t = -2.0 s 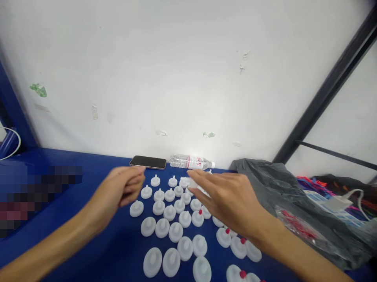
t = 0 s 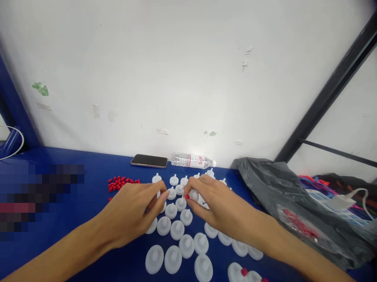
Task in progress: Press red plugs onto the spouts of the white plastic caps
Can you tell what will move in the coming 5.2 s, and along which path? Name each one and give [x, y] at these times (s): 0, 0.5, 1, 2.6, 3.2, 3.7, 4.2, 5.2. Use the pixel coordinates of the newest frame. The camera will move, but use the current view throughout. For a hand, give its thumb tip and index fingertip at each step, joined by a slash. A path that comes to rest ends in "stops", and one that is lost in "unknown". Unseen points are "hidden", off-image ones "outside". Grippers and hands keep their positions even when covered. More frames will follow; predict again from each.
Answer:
white plastic cap: [193, 196] [182, 207] [198, 188] hidden hidden hidden hidden hidden
white plastic cap: hidden hidden hidden [207, 210] [198, 196] [198, 192] [185, 209] [206, 183]
small red plug: hidden hidden hidden [210, 205] [203, 194] [196, 192] [174, 208] hidden
left hand: [165, 193]/[159, 205] [177, 202]/[166, 223] unknown
right hand: [189, 201]/[187, 200] [174, 221]/[178, 210] [194, 191]/[193, 189] [215, 203]/[211, 202] [205, 197]/[208, 200] [197, 196]/[198, 197] [174, 232]/[180, 213] [202, 185]/[201, 187]

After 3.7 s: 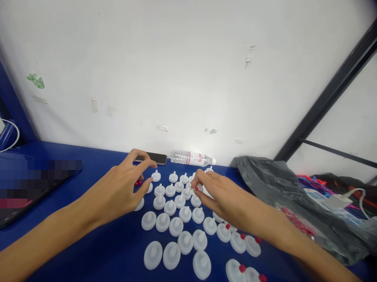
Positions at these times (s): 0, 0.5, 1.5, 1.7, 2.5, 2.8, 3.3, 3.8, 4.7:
white plastic cap: [199, 189] [185, 206] [207, 180] [211, 186] [209, 209] [207, 209] [207, 209] [207, 209] hidden
white plastic cap: hidden hidden [219, 216] [219, 216] [219, 216] [219, 216] [219, 216] [217, 212] [183, 199]
small red plug: [196, 189] [174, 205] hidden hidden hidden hidden hidden hidden hidden
small red plug: hidden hidden [222, 209] [222, 209] hidden hidden hidden [219, 206] [175, 193]
left hand: [153, 176]/[154, 171] [176, 211]/[173, 214] unknown
right hand: [197, 193]/[198, 194] [174, 229]/[180, 210] [202, 183]/[201, 184] [205, 187]/[202, 186] [214, 200]/[212, 205] [212, 201]/[208, 206] [226, 204]/[219, 204] [228, 205]/[226, 211] [173, 221]/[179, 200]

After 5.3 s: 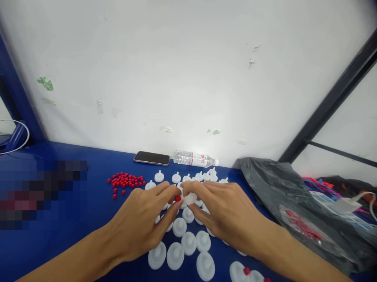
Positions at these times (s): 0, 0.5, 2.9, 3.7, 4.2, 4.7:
white plastic cap: [190, 199] [188, 210] hidden hidden hidden hidden
white plastic cap: hidden hidden [226, 195] [176, 190] [174, 205] [206, 179]
small red plug: hidden hidden [231, 188] [176, 186] [162, 199] hidden
left hand: [177, 203]/[180, 203] [178, 205]/[174, 218] [122, 153]/[126, 155] [178, 198]/[177, 185] [176, 195]/[164, 206] unknown
right hand: [193, 202]/[185, 194] [177, 224]/[182, 207] [231, 188]/[230, 196] [179, 206]/[177, 177] [159, 224]/[165, 202] [206, 185]/[197, 178]

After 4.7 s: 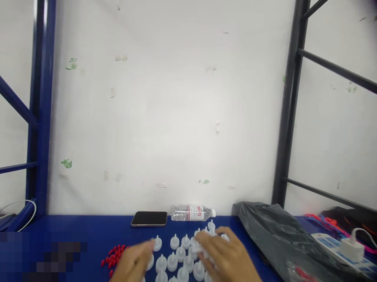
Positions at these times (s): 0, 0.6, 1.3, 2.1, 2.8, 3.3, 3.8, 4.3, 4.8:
white plastic cap: [197, 244] [220, 236] outside outside stops
white plastic cap: outside outside outside outside [245, 277] [232, 270] [230, 266] [194, 278] outside
small red plug: hidden hidden hidden hidden [243, 264] [237, 264] [231, 255] [184, 275] hidden
right hand: [200, 250]/[192, 242] [217, 234]/[213, 233] outside outside [241, 276]/[247, 272] [235, 276]/[238, 273] [228, 262]/[232, 263] outside/[187, 264] outside/[186, 281]

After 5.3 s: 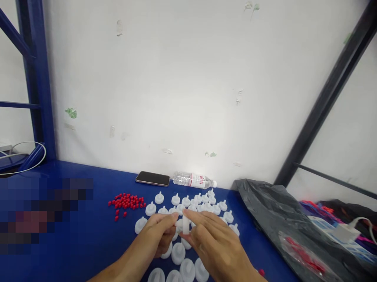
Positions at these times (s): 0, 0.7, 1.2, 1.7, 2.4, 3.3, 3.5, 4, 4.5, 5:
white plastic cap: [186, 225] [227, 202] [240, 233] [241, 249] stops
white plastic cap: [257, 279] [257, 279] [257, 279] [257, 279] [251, 269] [190, 256] [186, 239] [182, 237] [192, 240] [193, 239]
small red plug: [262, 273] [262, 273] [262, 273] [262, 273] hidden [190, 244] [187, 231] [172, 242] [181, 234] hidden
left hand: [180, 210]/[162, 233] [139, 186]/[140, 187] [137, 190]/[138, 194] [139, 188]/[138, 194] unknown
right hand: [192, 232]/[187, 238] [223, 198]/[221, 198] [239, 227]/[244, 230] [246, 249]/[246, 241] [261, 276]/[255, 270] [186, 251]/[185, 244] [189, 249]/[181, 230] [180, 266]/[173, 234] [190, 246]/[186, 229] [186, 255]/[185, 228]

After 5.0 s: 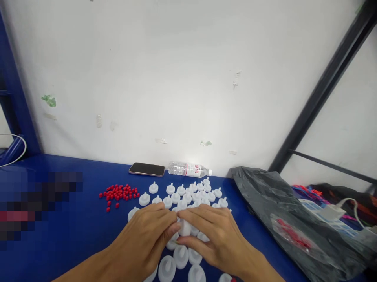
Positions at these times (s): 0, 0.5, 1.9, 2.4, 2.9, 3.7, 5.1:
white plastic cap: [184, 227] [218, 188] [249, 236] [239, 250] stops
white plastic cap: [233, 258] [233, 258] [233, 258] [233, 258] [236, 248] [197, 244] [206, 205]
small red plug: [237, 251] [237, 251] [237, 251] [237, 251] [235, 233] [188, 237] hidden
left hand: [175, 224]/[172, 243] [128, 169]/[124, 178] unknown
right hand: [177, 243]/[176, 217] [215, 189]/[214, 179] [245, 239]/[246, 233] [251, 274]/[233, 247] [233, 242]/[232, 240] [188, 262]/[188, 217] [205, 207]/[201, 203]

